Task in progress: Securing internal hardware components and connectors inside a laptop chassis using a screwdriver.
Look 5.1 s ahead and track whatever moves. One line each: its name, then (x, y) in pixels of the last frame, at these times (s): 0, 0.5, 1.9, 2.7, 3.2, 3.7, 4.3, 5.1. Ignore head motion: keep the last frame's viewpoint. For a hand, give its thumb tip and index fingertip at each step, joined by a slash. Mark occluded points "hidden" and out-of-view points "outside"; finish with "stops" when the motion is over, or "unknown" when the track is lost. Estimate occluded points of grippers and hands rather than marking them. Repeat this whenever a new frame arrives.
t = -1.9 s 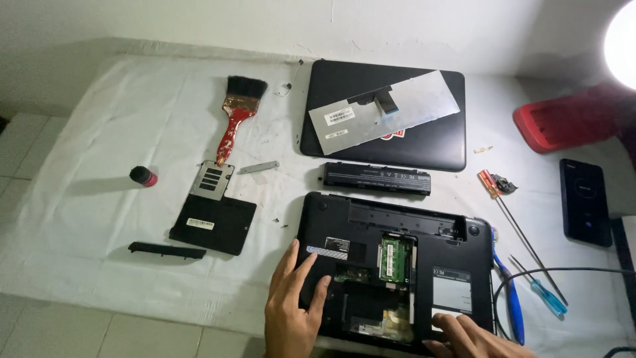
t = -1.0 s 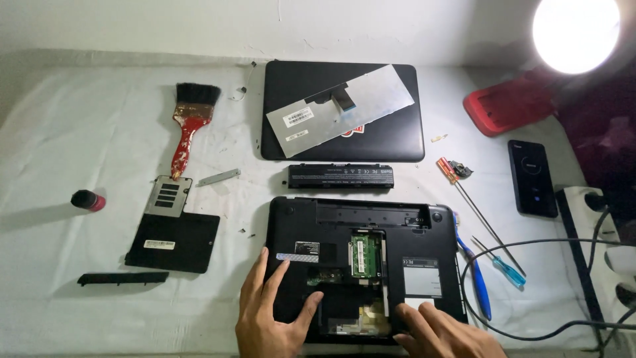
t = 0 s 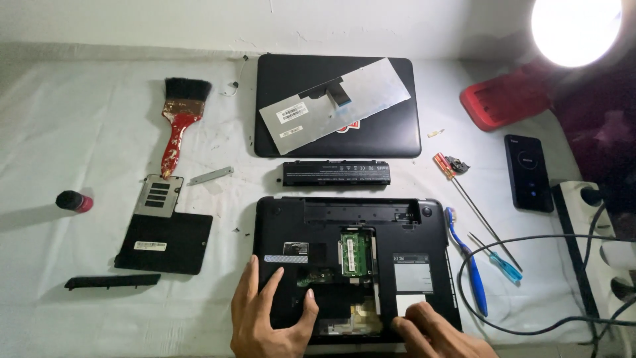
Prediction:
left hand: (306, 290)/(283, 268) (300, 291)/(278, 269) (241, 234)/(237, 229) (245, 235)/(243, 223) (243, 236)/(243, 221) (245, 236)/(246, 225) stops
right hand: (409, 340)/(394, 323) (407, 343)/(393, 324) (395, 342)/(393, 306) (401, 342)/(399, 311) (400, 341)/(400, 316) (404, 342)/(398, 309) (412, 352)/(391, 319) (402, 342)/(397, 307)

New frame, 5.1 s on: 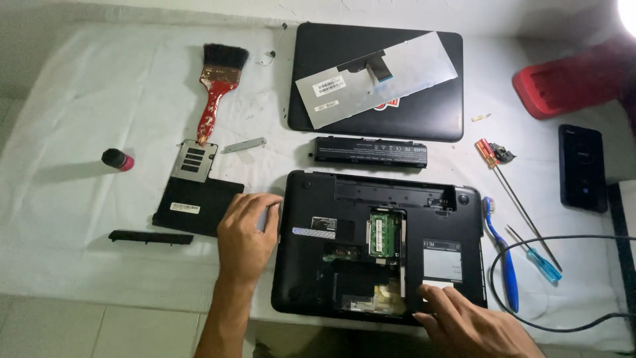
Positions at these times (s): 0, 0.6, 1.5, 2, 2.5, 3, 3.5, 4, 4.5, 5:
left hand: (277, 206)/(279, 198) (278, 208)/(279, 199) (278, 209)/(279, 199) (279, 209)/(280, 198) (278, 208)/(280, 199) (278, 207)/(280, 199) (279, 208)/(280, 200) (278, 208)/(279, 199) (276, 208)/(278, 195) (288, 243)/(299, 230)
right hand: (421, 327)/(419, 292) (419, 339)/(416, 303) (411, 325)/(412, 290) (418, 343)/(409, 294) (425, 334)/(407, 299) (426, 339)/(407, 302) (420, 331)/(412, 301) (426, 335)/(412, 301) (427, 337)/(409, 305) (429, 309)/(439, 288)

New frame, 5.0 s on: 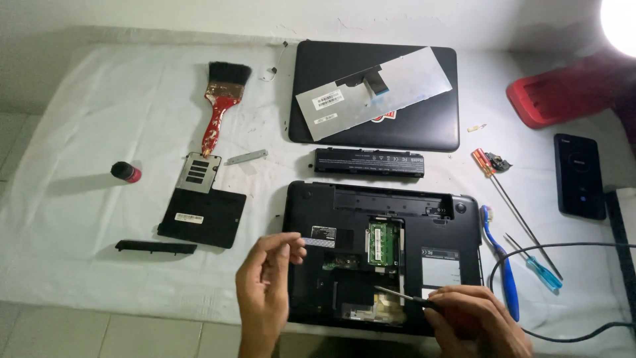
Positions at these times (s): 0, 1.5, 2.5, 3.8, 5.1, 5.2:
red and black handled screwdriver: (429, 302) (441, 314) (539, 261) (496, 242) stops
tiny dark screw: hidden (399, 282) (486, 244) hidden hidden hidden
left hand: (287, 250)/(298, 237) (390, 277)/(388, 271) (474, 280)/(476, 246) (469, 283)/(477, 245) (479, 284)/(475, 244) (480, 281)/(476, 245)
right hand: (426, 315)/(435, 293) (437, 323)/(457, 318) (541, 261)/(564, 243) (491, 230)/(506, 218) (497, 241)/(495, 217) (493, 232)/(507, 213)

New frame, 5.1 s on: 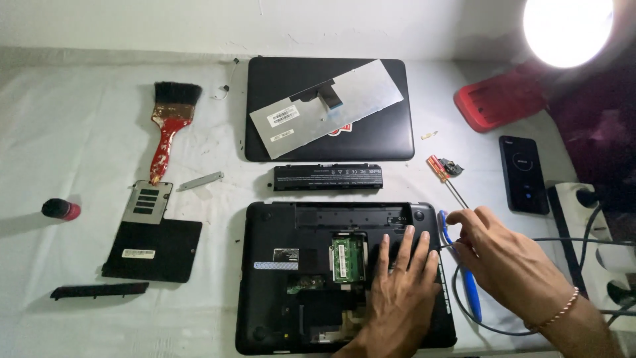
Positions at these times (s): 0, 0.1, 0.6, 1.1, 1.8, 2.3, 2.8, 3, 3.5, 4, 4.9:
red and black handled screwdriver: (449, 247) (451, 247) (452, 247) (452, 249) (461, 247) (464, 245) (464, 246) (452, 246) (469, 245) stops
left hand: (442, 289)/(435, 250) (443, 287)/(436, 251) (442, 289)/(436, 251) (439, 288)/(437, 254) (425, 285)/(437, 253) (420, 285)/(437, 253) (419, 288)/(437, 253) (420, 288)/(436, 253) (420, 288)/(436, 253) (417, 287)/(436, 253) (423, 289)/(436, 254)
right hand: (454, 246)/(451, 222) (450, 237)/(461, 217) (443, 232)/(464, 221) (445, 233)/(466, 231) (451, 246)/(457, 225) (452, 241)/(454, 218) (453, 239)/(456, 214) (444, 232)/(463, 215) (448, 242)/(453, 213) (447, 245)/(449, 220) (452, 244)/(453, 219)

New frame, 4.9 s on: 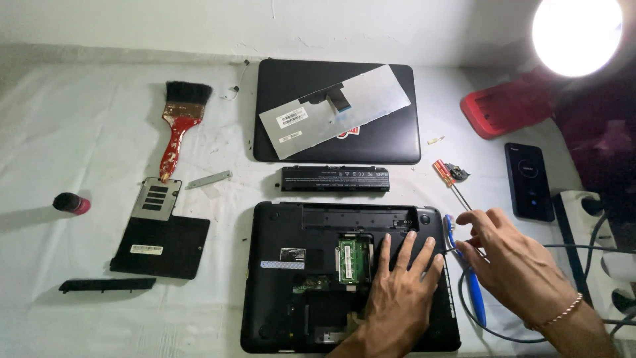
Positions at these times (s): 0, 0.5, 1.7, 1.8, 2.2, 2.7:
left hand: (428, 291)/(441, 257) (427, 288)/(441, 257) (427, 277)/(417, 240) (425, 280)/(416, 242) (421, 289)/(404, 249) (386, 308)/(381, 274)
right hand: (458, 247)/(460, 223) (458, 245)/(459, 220) (437, 242)/(422, 209) (434, 240)/(422, 206) (407, 240)/(394, 204) (376, 208)/(365, 198)

